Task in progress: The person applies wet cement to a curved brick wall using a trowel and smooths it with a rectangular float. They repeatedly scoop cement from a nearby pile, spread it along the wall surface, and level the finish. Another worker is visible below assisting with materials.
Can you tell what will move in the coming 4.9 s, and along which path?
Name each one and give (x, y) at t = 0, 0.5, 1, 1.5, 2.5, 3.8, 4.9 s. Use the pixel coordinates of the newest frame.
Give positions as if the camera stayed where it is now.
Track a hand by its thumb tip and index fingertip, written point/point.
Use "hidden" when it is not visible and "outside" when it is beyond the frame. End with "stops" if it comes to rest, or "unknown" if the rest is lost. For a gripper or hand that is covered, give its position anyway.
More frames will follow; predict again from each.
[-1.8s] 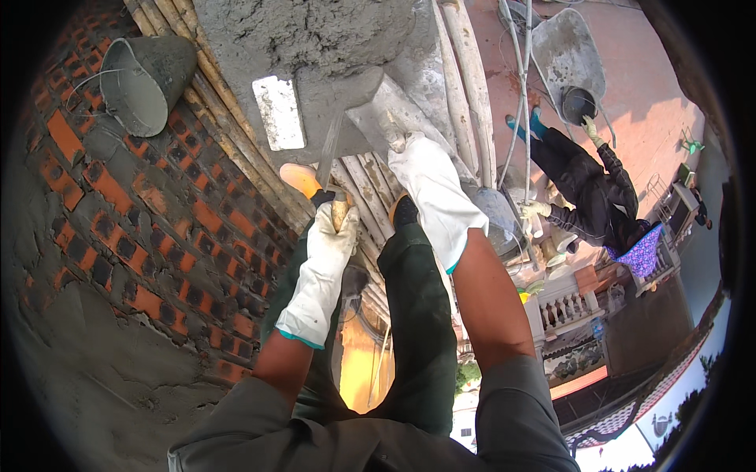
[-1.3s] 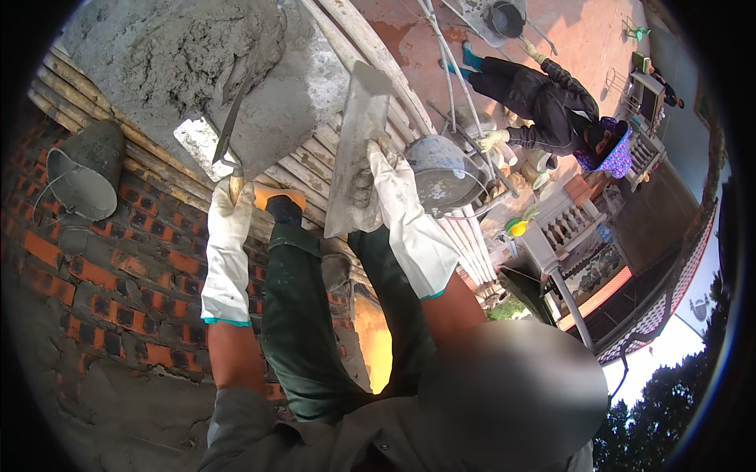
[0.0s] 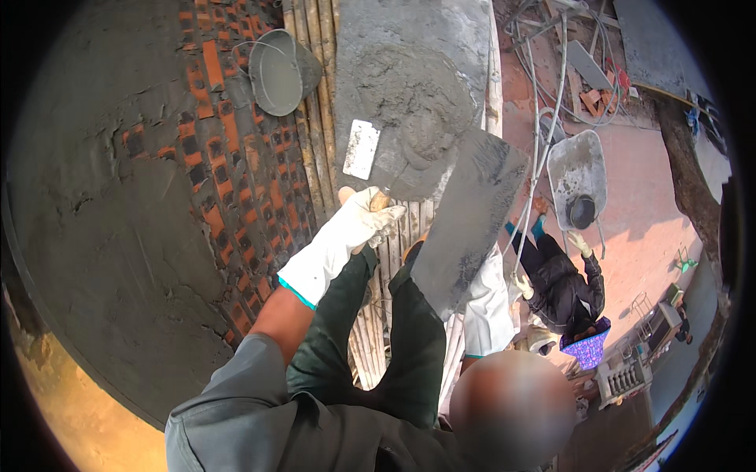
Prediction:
pointed steel trowel with wooden handle: (396, 179) (419, 355) (213, 449) outside (163, 455) (87, 235) (145, 319)
large rectangular plastering float: (469, 222) (503, 199) (313, 259) (276, 401) (96, 328) (275, 250) (228, 348)
left hand: (402, 209)/(390, 209) (391, 413)/(368, 391) (215, 448)/(275, 460) outside outside (126, 272)/(123, 270) (190, 349)/(201, 348)
right hand: (490, 233)/(468, 225) (500, 228)/(463, 217) (381, 361)/(349, 264) (322, 424)/(306, 380) (206, 407)/(195, 370) (320, 307)/(308, 279) (236, 362)/(235, 329)

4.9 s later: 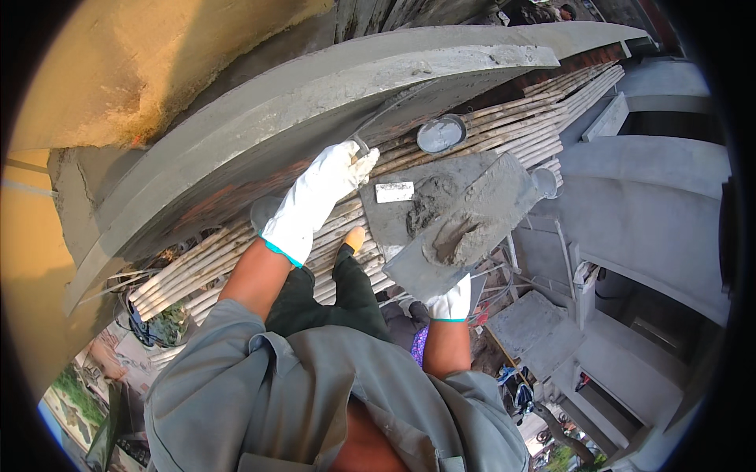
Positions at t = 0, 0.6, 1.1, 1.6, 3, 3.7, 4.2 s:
pointed steel trowel with wooden handle: (390, 112) (256, 191) (313, 226) (268, 173) (271, 258) (296, 247) (89, 201)
large rectangular plastering float: (463, 227) (377, 224) (351, 243) (365, 242) (346, 219) (330, 237) (237, 229)
left hand: (373, 161)/(365, 166) (250, 245)/(247, 244) (270, 258)/(259, 235) (253, 215)/(242, 218) (273, 300)/(279, 301) (273, 301)/(261, 293) (99, 249)/(95, 249)
right hand: (456, 231)/(442, 216) (382, 242)/(365, 226) (370, 263)/(358, 249) (371, 259)/(355, 248) (346, 227)/(344, 216) (338, 262)/(335, 247) (241, 230)/(237, 218)

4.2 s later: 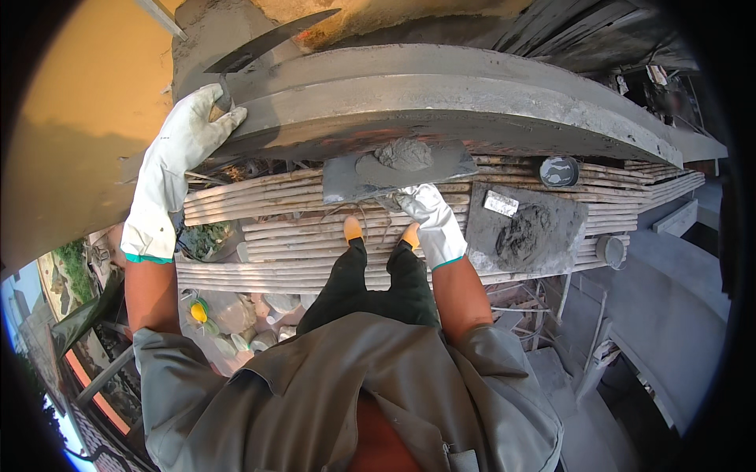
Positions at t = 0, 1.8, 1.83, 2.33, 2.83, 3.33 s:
pointed steel trowel with wooden handle: (260, 50) (307, 49) stops
large rectangular plastering float: (399, 172) (380, 154) (403, 154) (375, 135) (383, 136) (432, 134)
left hand: (242, 111)/(232, 109) (274, 116)/(268, 80) (274, 115)/(267, 79) (274, 107)/(265, 81) (274, 101)/(267, 94) (275, 106)/(256, 104)
right hand: (406, 175)/(402, 161) (405, 171)/(407, 148) (426, 174)/(431, 150) (394, 147)/(394, 129) (409, 134)/(408, 122) (469, 135)/(459, 127)

